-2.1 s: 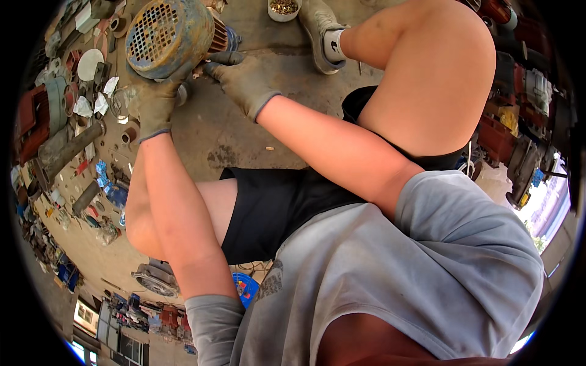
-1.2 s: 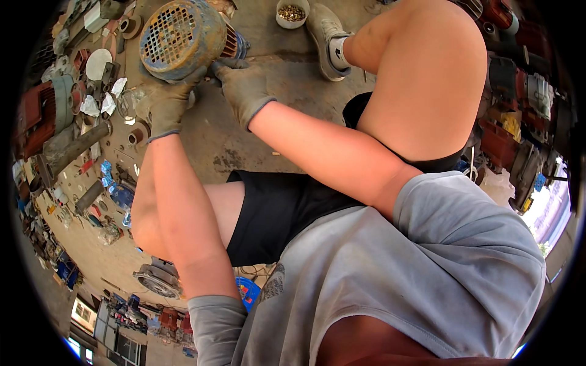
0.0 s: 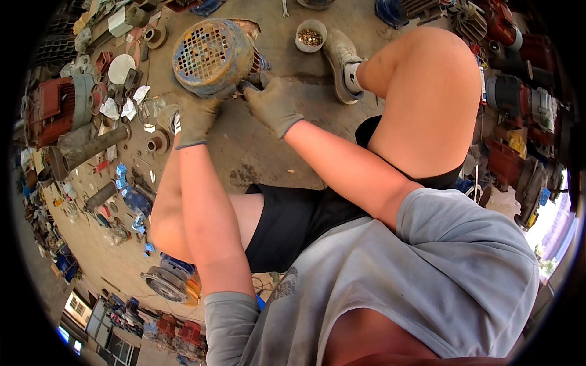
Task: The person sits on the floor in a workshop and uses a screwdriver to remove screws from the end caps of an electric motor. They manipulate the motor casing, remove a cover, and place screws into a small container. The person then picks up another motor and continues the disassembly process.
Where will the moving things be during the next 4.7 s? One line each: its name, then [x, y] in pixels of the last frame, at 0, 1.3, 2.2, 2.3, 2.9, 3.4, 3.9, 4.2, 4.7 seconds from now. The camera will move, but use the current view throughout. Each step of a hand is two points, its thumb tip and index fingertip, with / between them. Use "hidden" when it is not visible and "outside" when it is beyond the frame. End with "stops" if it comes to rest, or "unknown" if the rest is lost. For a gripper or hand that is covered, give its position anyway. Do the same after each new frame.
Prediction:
rusty blue electric motor with grille fan cover: [218, 57] [231, 57] [219, 57] [219, 57] [222, 56] [220, 57] [219, 57] [212, 57] [201, 60]
left hand: [233, 88]/[191, 66] [230, 88]/[176, 72] [234, 90]/[197, 68] [235, 90]/[196, 68] [237, 90]/[193, 68] [236, 90]/[189, 67] [234, 91]/[192, 67] [236, 90]/[194, 63] [187, 68]/[204, 45]
right hand: [246, 87]/[249, 85] [238, 82]/[237, 83] [245, 88]/[245, 86] [245, 88]/[245, 86] [247, 87]/[246, 85] [243, 87]/[244, 87] [245, 85]/[244, 86] [246, 83]/[244, 86] [249, 83]/[249, 83]

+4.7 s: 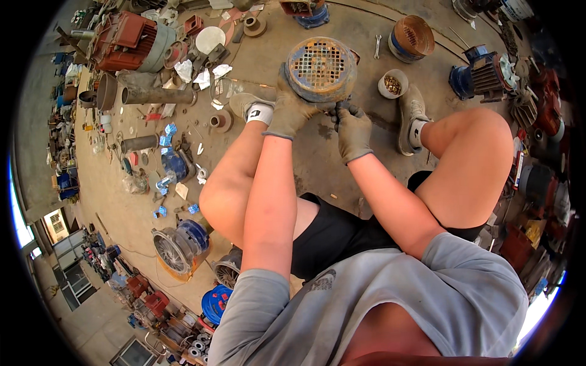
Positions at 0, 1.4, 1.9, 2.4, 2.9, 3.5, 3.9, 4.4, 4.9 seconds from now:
screwdriver with dark green and yellow handle: hidden hidden hidden hidden hidden hidden hidden [435, 158] [425, 164]
left hand: [305, 70]/[319, 58] [329, 95]/[298, 73] [302, 76]/[309, 90] [304, 77]/[306, 86] [303, 78]/[307, 87] [302, 82]/[306, 88] [284, 87]/[275, 75] [272, 51]/[270, 27] [273, 75]/[278, 53]
right hand: [340, 106]/[339, 105] [340, 102]/[333, 107] [344, 102]/[334, 106] [339, 104]/[334, 104] [344, 99]/[331, 106] [343, 99]/[331, 107] [339, 100]/[328, 108] [367, 117]/[361, 124] [425, 157]/[431, 165]

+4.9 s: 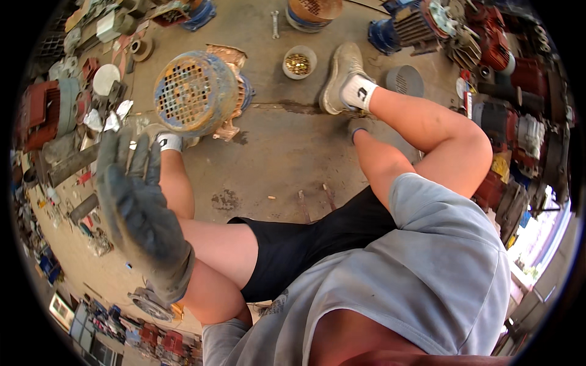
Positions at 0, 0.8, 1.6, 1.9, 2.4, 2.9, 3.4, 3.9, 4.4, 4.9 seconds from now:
screwdriver with dark green and yellow handle: [354, 151] [325, 186] [275, 157] [274, 154] [270, 157] [272, 157] [269, 156] [266, 151] stops
left hand: [108, 182]/[115, 131] [313, 189]/[302, 160] [268, 133]/[280, 127] [268, 130]/[278, 126] [263, 135]/[269, 133] [263, 138]/[266, 141] [258, 136]/[264, 138] [253, 132]/[261, 131] [254, 133]/[264, 136] [254, 128]/[262, 128]
right hand: [359, 125]/[368, 131] [317, 174]/[307, 183] [285, 177]/[284, 168] [286, 170]/[281, 166] [290, 159]/[278, 168] [292, 157]/[280, 166] [287, 163]/[278, 170] [287, 157]/[275, 170] [279, 153]/[268, 165] [276, 152]/[264, 167]

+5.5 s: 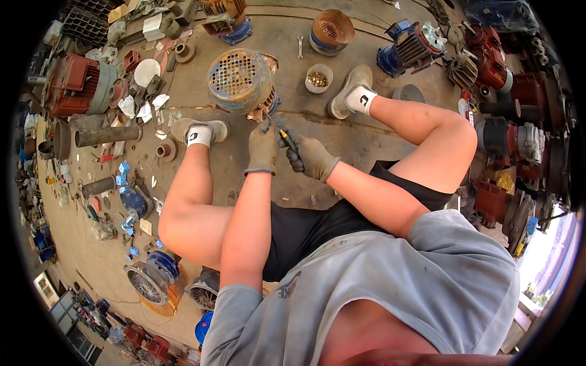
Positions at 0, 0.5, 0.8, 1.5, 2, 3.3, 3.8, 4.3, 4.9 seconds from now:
rusty blue electric motor with grille fan cover: [243, 83] [243, 83] [243, 83] [245, 86] [258, 105] stops
screwdriver with dark green and yellow handle: [284, 135] [282, 134] [289, 134] [290, 59] [324, 133] [318, 141] stops
left hand: [276, 120]/[283, 121] [273, 122]/[275, 125] [263, 121]/[233, 120] [259, 118]/[241, 112] [221, 125]/[217, 120] [298, 120]/[301, 116] [295, 119]/[301, 118] [297, 117]/[299, 118] [300, 120]/[304, 120]
right hand: [292, 133]/[285, 143] [288, 129]/[282, 142] [289, 134]/[288, 145] [283, 63]/[285, 68] [317, 142]/[317, 135] [329, 145]/[323, 144] [341, 141]/[336, 139] [335, 142]/[332, 141] [337, 143]/[328, 145]

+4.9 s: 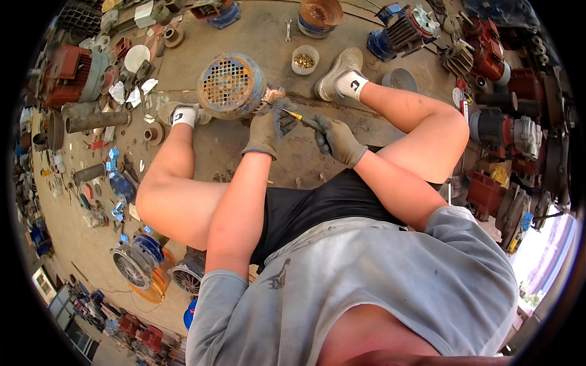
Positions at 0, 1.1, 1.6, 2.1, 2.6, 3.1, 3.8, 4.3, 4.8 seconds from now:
rusty blue electric motor with grille fan cover: [237, 88] [237, 88] [237, 88] [237, 88] [237, 88] [227, 80] [210, 87] [204, 89] [204, 89]
screwdriver with dark green and yellow handle: [299, 118] [296, 117] [291, 119] [291, 117] [294, 121] [304, 106] [278, 121] [270, 126] [267, 124]
left hand: [278, 99]/[283, 99] [275, 103]/[279, 103] [273, 101]/[279, 101] [271, 103]/[278, 102] [211, 111]/[215, 113] [187, 61]/[198, 75] [193, 65]/[191, 59] [237, 113]/[241, 113] [240, 108]/[244, 104]
right hand: [316, 122]/[307, 125] [304, 119]/[303, 121] [301, 122]/[302, 119] [300, 119]/[300, 119] [298, 127]/[301, 133] [307, 117]/[312, 117] [286, 130]/[291, 130] [280, 133]/[278, 132] [274, 129]/[273, 124]

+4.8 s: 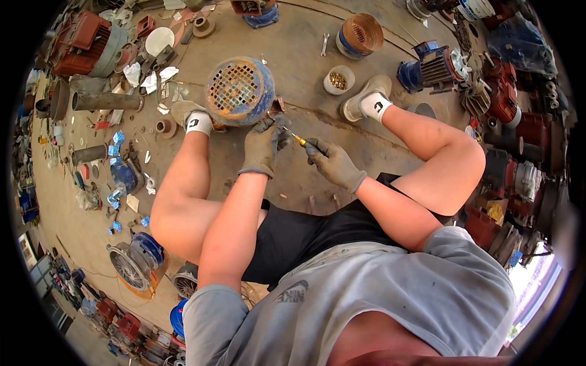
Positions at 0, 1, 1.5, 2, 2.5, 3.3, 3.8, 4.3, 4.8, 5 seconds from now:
rusty blue electric motor with grille fan cover: [241, 91] [241, 91] [241, 91] [241, 91] [241, 91] [242, 91] [246, 90] [241, 92] [279, 99] [272, 108]
screwdriver with dark green and yellow handle: [303, 143] [304, 138] [302, 138] [301, 137] [300, 139] [299, 139] [346, 108] [352, 70] hidden hidden
left hand: [277, 121]/[282, 117] [281, 113]/[290, 117] [277, 115]/[287, 118] [278, 112]/[285, 115] [277, 113]/[284, 120] [226, 75]/[212, 70] [213, 75]/[212, 70] [211, 76]/[215, 72] [275, 101]/[236, 90] [256, 103]/[230, 88]
right hand: [311, 150]/[307, 144] [325, 145]/[316, 144] [320, 140]/[310, 139] [316, 141]/[309, 144] [311, 141]/[305, 148] [306, 138]/[296, 149] [344, 111]/[343, 112] [299, 86]/[314, 63] [271, 67]/[262, 60] [240, 75]/[230, 72]

